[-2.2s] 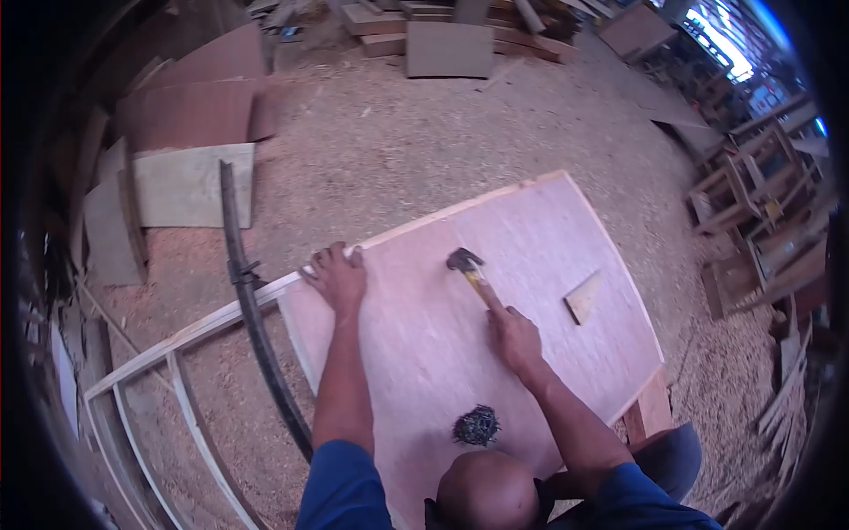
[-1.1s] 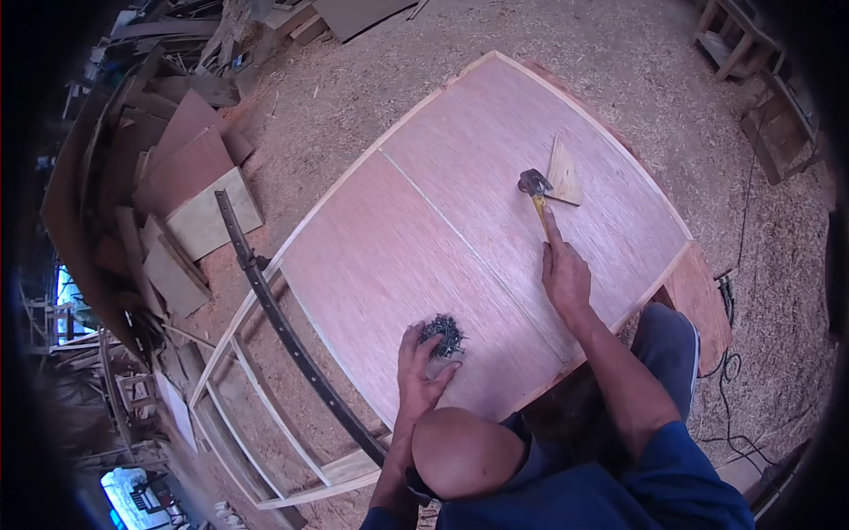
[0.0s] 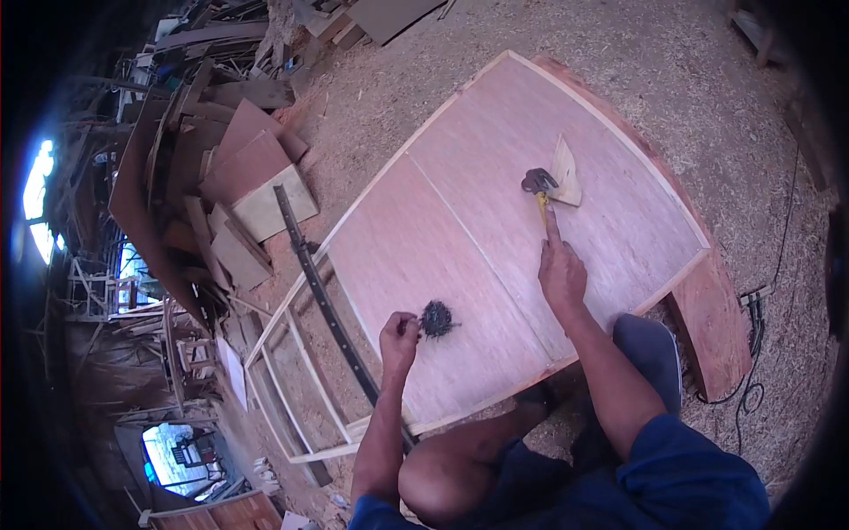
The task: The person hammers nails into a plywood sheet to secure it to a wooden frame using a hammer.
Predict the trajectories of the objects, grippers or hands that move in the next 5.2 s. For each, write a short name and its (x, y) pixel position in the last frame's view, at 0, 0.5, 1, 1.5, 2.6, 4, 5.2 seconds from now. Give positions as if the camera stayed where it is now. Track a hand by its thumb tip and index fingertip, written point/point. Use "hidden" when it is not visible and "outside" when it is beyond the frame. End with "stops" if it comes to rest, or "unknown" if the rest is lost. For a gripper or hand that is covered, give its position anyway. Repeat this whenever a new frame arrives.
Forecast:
claw hammer with yellow handle: (543, 200) (538, 202) (478, 176) (402, 165) (407, 172) (484, 211) (420, 181)
small metal nail: (418, 319) (410, 228) (408, 174) (411, 170) hidden hidden hidden
left hand: (414, 322)/(415, 321) (414, 225)/(414, 223) (410, 178)/(409, 172) (411, 176)/(409, 171) (444, 322)/(434, 310) (416, 199)/(415, 194) (424, 268)/(412, 255)
right hand: (546, 246)/(552, 209) (548, 251)/(554, 208) (495, 223)/(495, 184) (437, 186)/(416, 162) (437, 187)/(420, 167) (512, 247)/(501, 212) (456, 217)/(436, 183)

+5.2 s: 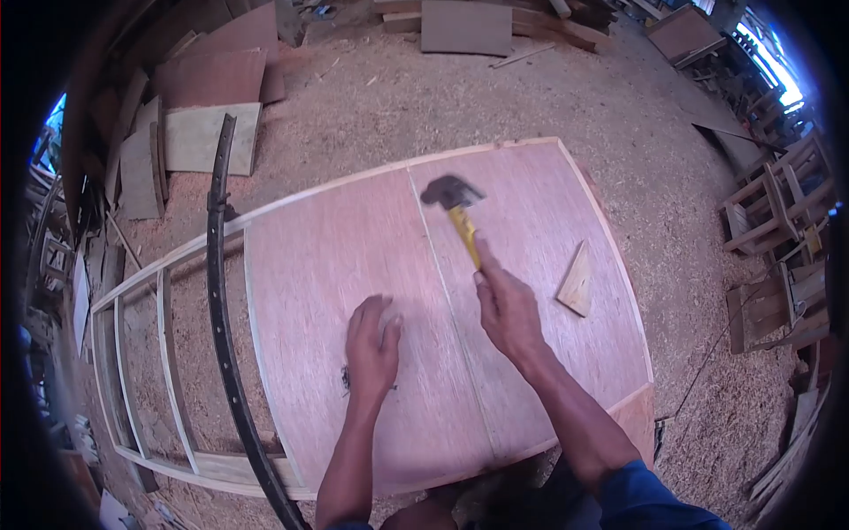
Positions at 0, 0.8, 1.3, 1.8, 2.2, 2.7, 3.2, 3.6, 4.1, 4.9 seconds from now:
claw hammer with yellow handle: (460, 220) (447, 239) (442, 195) (468, 246) (504, 310) (460, 288) (472, 277) (481, 282) (457, 288) (495, 325)
small metal nail: hidden hidden hidden (409, 335) (423, 275) (432, 276) hidden hidden hidden hidden
small metal nail: hidden hidden hidden hidden hidden hidden hidden hidden (426, 378) (448, 326)
left hand: (396, 322)/(386, 299) (376, 395)/(371, 385) (350, 389)/(350, 376) (401, 343)/(402, 330) (422, 280)/(422, 271) (433, 283)/(429, 274) (405, 377)/(387, 357) (387, 394)/(381, 387) (421, 383)/(417, 374) (443, 332)/(445, 325)
right hand: (479, 284)/(482, 234) (478, 282)/(468, 241) (463, 248)/(461, 202) (485, 303)/(490, 257) (515, 366)/(526, 321) (490, 343)/(483, 295) (493, 337)/(491, 289) (494, 338)/(500, 291) (486, 334)/(479, 291) (506, 376)/(510, 333)

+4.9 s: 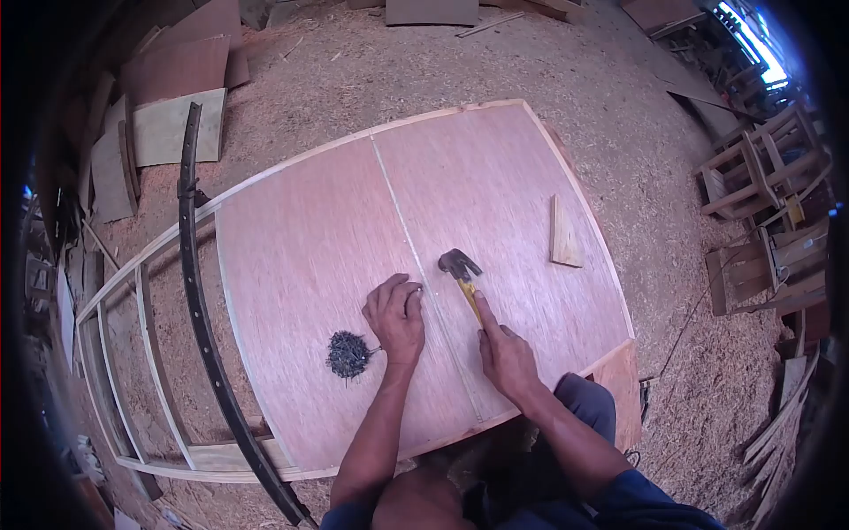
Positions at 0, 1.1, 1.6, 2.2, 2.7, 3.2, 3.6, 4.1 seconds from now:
claw hammer with yellow handle: (466, 285) (449, 307) (464, 311) (507, 348) (498, 359) (475, 367) (478, 361) (483, 365)
small metal nail: hidden hidden hidden (297, 353) (429, 339) (437, 339) hidden hidden
left hand: (414, 295)/(415, 288) (345, 340)/(328, 323) (337, 342)/(326, 334) (298, 354)/(289, 336) (428, 346)/(429, 337) (440, 351)/(439, 342) (331, 349)/(314, 337) (307, 330)/(304, 325)
right hand: (481, 336)/(481, 291) (476, 355)/(468, 316) (479, 356)/(473, 317) (524, 395)/(525, 361) (516, 401)/(516, 367) (503, 413)/(496, 377) (502, 405)/(495, 375) (506, 416)/(498, 386)

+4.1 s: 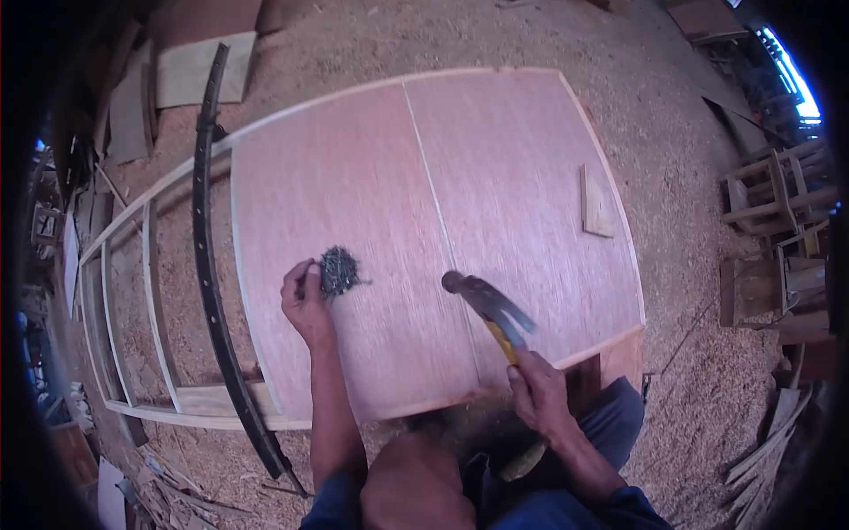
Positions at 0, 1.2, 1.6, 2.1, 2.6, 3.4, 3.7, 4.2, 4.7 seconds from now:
claw hammer with yellow handle: (495, 323) (511, 333) (519, 344) (525, 376) (528, 420) (504, 376) (502, 374) (449, 315) (411, 277)
small metal nail: hidden (312, 280) (438, 333) (472, 353) hidden hidden hidden hidden hidden
small metal nail: hidden hidden hidden hidden hidden hidden hidden (320, 268) (282, 270)
left hand: (314, 268)/(311, 263) (305, 280)/(303, 262) (432, 346)/(439, 342) (466, 360)/(469, 353) (453, 355)/(465, 327) (446, 349)/(455, 313) (433, 346)/(434, 314) (316, 268)/(317, 265) (281, 279)/(281, 268)
right hand: (512, 382)/(508, 347) (521, 373)/(523, 336) (525, 384)/(530, 349) (534, 412)/(535, 379) (534, 432)/(533, 407) (526, 408)/(518, 385) (520, 405)/(511, 376) (474, 360)/(470, 322) (433, 329)/(431, 286)

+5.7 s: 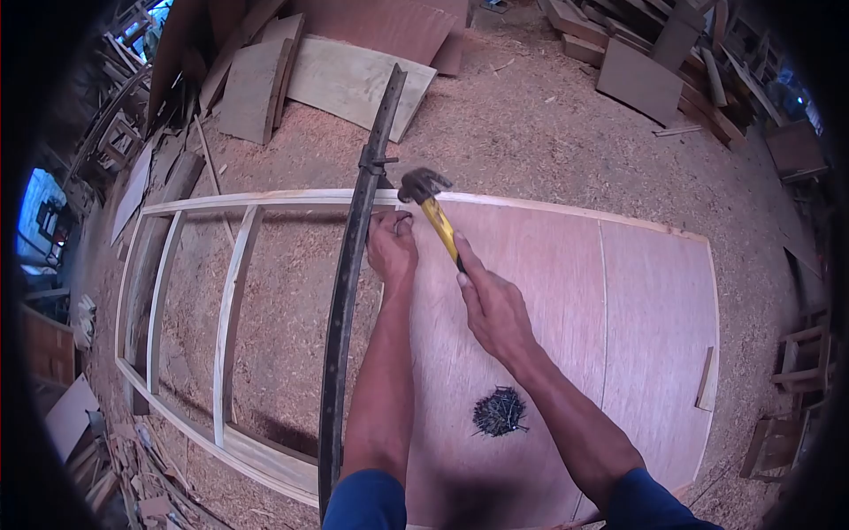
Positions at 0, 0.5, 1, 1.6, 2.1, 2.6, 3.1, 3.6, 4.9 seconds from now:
claw hammer with yellow handle: (434, 212) (432, 205) (430, 211) (421, 206) (435, 227) (567, 353) (569, 361) (568, 360) (475, 296)
left hand: (407, 221)/(402, 216) (396, 242)/(390, 260) (398, 240)/(390, 260) (399, 238)/(392, 261) (398, 242)/(389, 258) (512, 440)/(516, 422) (511, 440)/(514, 430) (520, 444)/(530, 433) (385, 277)/(384, 264)
right hand: (464, 282)/(463, 231) (457, 272)/(453, 226) (455, 278)/(452, 231) (458, 273)/(446, 229) (476, 284)/(463, 243) (579, 413)/(589, 372) (575, 418)/(587, 380) (576, 417)/(586, 380) (505, 368)/(508, 317)

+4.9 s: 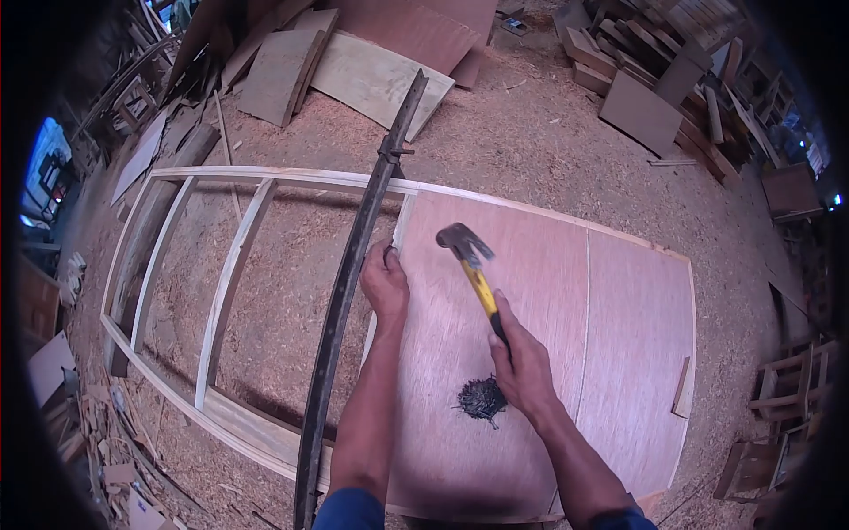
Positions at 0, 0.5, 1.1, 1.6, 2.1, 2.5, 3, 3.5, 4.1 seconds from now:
claw hammer with yellow handle: (474, 270) (431, 247) (436, 231) (422, 253) (422, 244) (526, 320) (557, 388) (557, 387) (482, 337)
left hand: (390, 254)/(390, 242) (401, 251)/(400, 244) (391, 257)/(390, 276) (391, 255)/(391, 271) (393, 253)/(391, 271) (439, 320)/(435, 299) (492, 426)/(496, 413) (485, 413)/(488, 401) (383, 303)/(382, 293)
right hand: (495, 339)/(502, 291) (463, 313)/(458, 267) (466, 302)/(461, 260) (461, 307)/(451, 267) (461, 301)/(450, 259) (548, 377)/(550, 335) (560, 444)/(573, 411) (562, 443)/(575, 408) (486, 416)/(510, 364)

